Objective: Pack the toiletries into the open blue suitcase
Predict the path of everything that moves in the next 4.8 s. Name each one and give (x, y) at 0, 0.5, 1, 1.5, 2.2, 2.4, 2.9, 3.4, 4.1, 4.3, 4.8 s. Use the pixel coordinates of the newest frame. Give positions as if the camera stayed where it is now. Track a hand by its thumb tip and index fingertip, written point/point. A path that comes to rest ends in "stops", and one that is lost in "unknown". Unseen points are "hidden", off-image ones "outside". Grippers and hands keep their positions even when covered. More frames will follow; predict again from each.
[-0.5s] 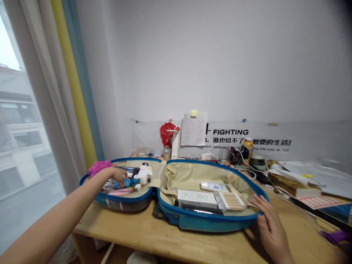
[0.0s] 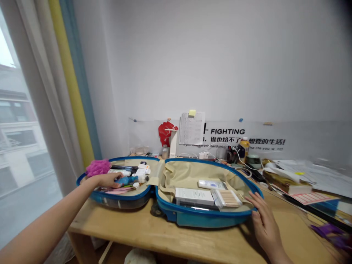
blue bottle: (127, 180) (187, 163) (205, 177) (211, 178) stops
long white bottle: (121, 172) (121, 172) (121, 172) (121, 172) (121, 172) (123, 172) (136, 157) (189, 177) (183, 184) stops
left hand: (119, 187)/(121, 181) (186, 167)/(183, 164) (203, 179)/(198, 173) (206, 176)/(204, 172) (119, 174)/(124, 169) (119, 176)/(124, 172) (133, 162)/(138, 156) (187, 183)/(191, 177) (172, 161)/(176, 160) (148, 159)/(152, 159) (109, 185)/(120, 180)

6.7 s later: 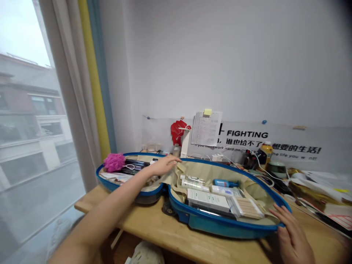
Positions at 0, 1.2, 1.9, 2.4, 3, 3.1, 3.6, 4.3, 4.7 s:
beige cosmetic bottle: hidden (150, 176) (162, 156) (194, 186) stops
white and orange packet: (156, 166) (156, 166) (156, 166) (156, 166) (156, 166) (155, 167) (190, 159) (195, 175) (195, 175)
left hand: (175, 161)/(181, 161) (146, 179)/(149, 175) (160, 162)/(162, 159) (190, 187)/(192, 183) (153, 165)/(154, 165) (153, 167)/(154, 166) (184, 162)/(184, 158) (191, 168)/(193, 166) (147, 170)/(154, 170)

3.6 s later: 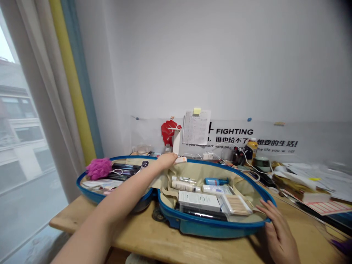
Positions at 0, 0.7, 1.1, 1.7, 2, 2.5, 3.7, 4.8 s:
white and orange packet: (180, 160) (186, 176) (186, 176) (186, 176) (186, 176) (186, 176) (186, 176) hidden
small white tube: (141, 176) (141, 176) (142, 176) (152, 160) (183, 170) (186, 179) (181, 180) (181, 180)
small white bottle: (135, 181) (135, 181) (135, 181) (135, 181) (135, 181) (135, 181) (148, 163) (184, 174)
left hand: (174, 163)/(174, 159) (182, 169)/(184, 166) (136, 175)/(144, 173) (152, 165)/(154, 160) (182, 175)/(183, 167) (183, 181)/(183, 178) (145, 168)/(147, 165) (162, 162)/(164, 164)

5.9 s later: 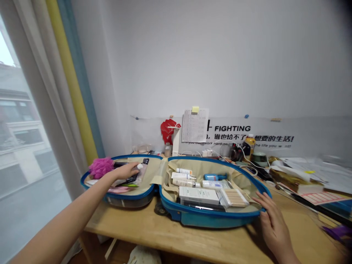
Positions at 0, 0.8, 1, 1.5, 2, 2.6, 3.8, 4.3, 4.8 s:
small white-capped jar: (139, 167) (185, 169) (184, 171) (184, 171) (184, 171) (184, 171) hidden hidden hidden
green toothbrush pack: (130, 186) (130, 186) (130, 186) (130, 186) (130, 186) (130, 184) (188, 176) (191, 188) (188, 188)
left hand: (138, 171)/(141, 167) (180, 173)/(184, 169) (180, 171)/(185, 168) (142, 167)/(144, 167) (130, 184)/(136, 181) (125, 187)/(133, 183) (184, 178)/(184, 175) (189, 188)/(193, 181) (132, 178)/(138, 177)

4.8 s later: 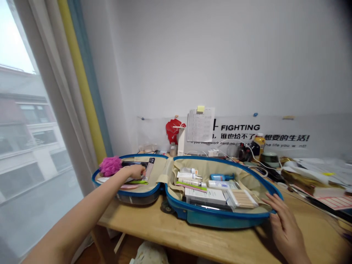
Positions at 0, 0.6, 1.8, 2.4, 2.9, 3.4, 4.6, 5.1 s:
green toothbrush pack: (137, 182) (135, 179) (196, 184) (193, 184) stops
pink toothbrush pack: (129, 186) (129, 186) (129, 186) (136, 184) (148, 162) (194, 182) (190, 185) (190, 185)
left hand: (139, 176)/(144, 176) (142, 173)/(142, 173) (190, 177)/(193, 172) (137, 185)/(143, 183) (152, 161)/(152, 163) (195, 185)/(197, 181) (135, 176)/(137, 176) (140, 183)/(141, 178)

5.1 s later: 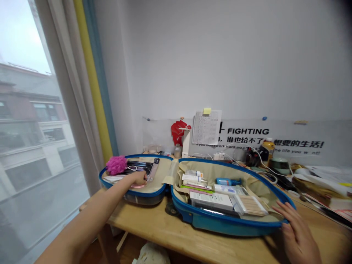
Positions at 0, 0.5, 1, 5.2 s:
round pink compact: (137, 186) (140, 186) (188, 174) (201, 201)
left hand: (145, 183)/(146, 179) (135, 193)/(142, 184) (180, 177)/(183, 175) unknown

